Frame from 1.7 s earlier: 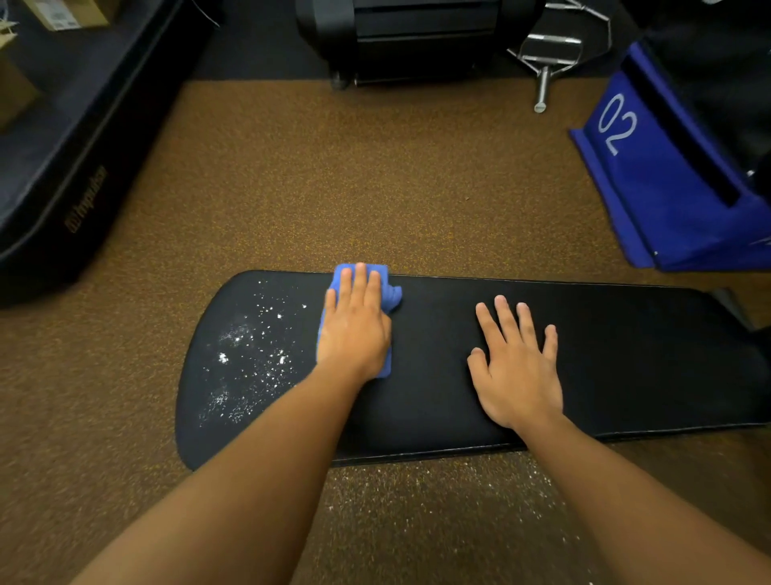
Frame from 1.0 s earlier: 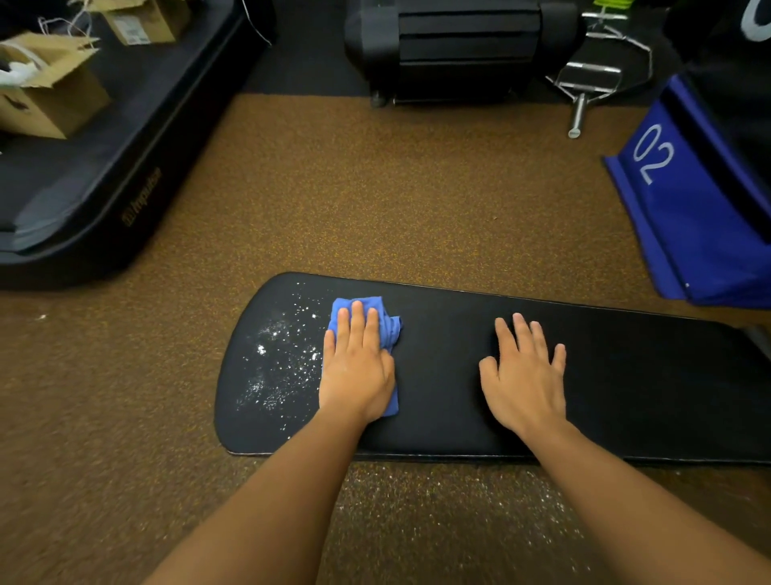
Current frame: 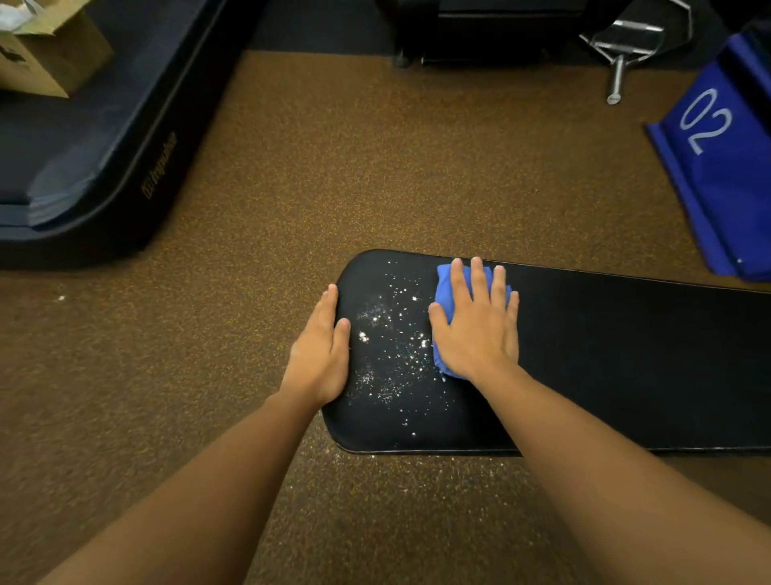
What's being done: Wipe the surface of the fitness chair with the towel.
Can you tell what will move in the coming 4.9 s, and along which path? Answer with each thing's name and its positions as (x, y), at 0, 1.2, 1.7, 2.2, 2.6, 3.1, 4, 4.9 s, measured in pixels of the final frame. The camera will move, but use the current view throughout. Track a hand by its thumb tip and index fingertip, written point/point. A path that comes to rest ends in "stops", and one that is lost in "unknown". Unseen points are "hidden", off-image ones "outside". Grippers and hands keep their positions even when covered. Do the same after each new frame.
blue towel: (467, 316) (407, 341) (464, 313) (398, 348) (430, 293) (398, 349) (381, 347) (400, 296)
left hand: (343, 316)/(331, 282) (344, 315)/(331, 284) (337, 310)/(329, 283) (333, 304)/(332, 283) (333, 304)/(331, 283) (328, 302)/(331, 285) (362, 306)/(338, 277) (421, 294)/(416, 254)
right hand: (437, 303)/(461, 260) (383, 352)/(398, 299) (444, 308)/(470, 269) (379, 376)/(387, 321) (405, 292)/(432, 251) (380, 389)/(388, 331) (395, 326)/(404, 281) (460, 343)/(472, 304)

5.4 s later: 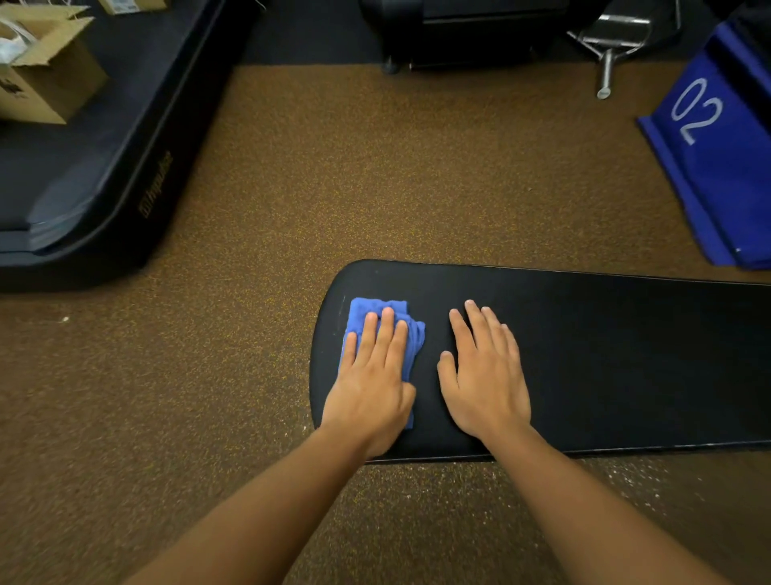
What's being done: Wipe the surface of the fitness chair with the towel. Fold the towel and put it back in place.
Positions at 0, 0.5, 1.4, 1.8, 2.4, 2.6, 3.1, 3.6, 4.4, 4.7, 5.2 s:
blue towel: (382, 352) (356, 298) (353, 326) (393, 350) (349, 390) (399, 381) (363, 316) (376, 376) (339, 368) (318, 368) (426, 332)
left hand: (401, 379)/(399, 318) (365, 315)/(360, 266) (371, 333)/(355, 293) (420, 360)/(400, 316) (373, 416)/(350, 370) (430, 395)/(410, 355) (379, 320)/(364, 284) (404, 399)/(381, 357) (374, 374)/(324, 337) (321, 362)/(300, 346) (434, 319)/(444, 289)
right hand: (448, 350)/(459, 313) (449, 353)/(458, 311) (442, 350)/(457, 307) (442, 350)/(455, 306) (444, 351)/(457, 307) (449, 349)/(456, 307) (453, 349)/(457, 309) (450, 350)/(457, 310) (451, 350)/(456, 309) (451, 347)/(455, 307) (425, 331)/(427, 244)

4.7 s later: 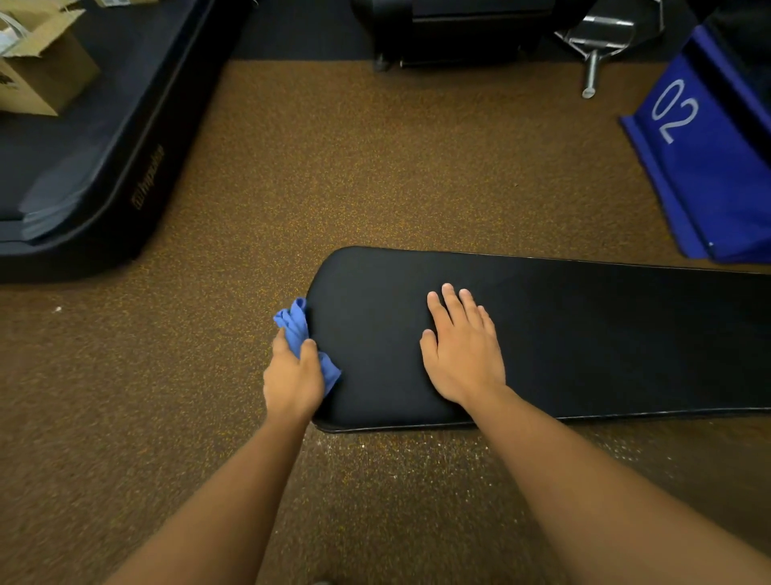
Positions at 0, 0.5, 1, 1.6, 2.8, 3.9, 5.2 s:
blue towel: (306, 346) (402, 307) (536, 315) (622, 262) hidden hidden outside
left hand: (308, 340)/(289, 326) (408, 293)/(419, 268) (528, 314)/(575, 295) (649, 235)/(593, 213) unknown
right hand: (429, 326)/(435, 289) (402, 305)/(405, 227) (535, 258)/(514, 275) (679, 256)/(634, 205) unknown

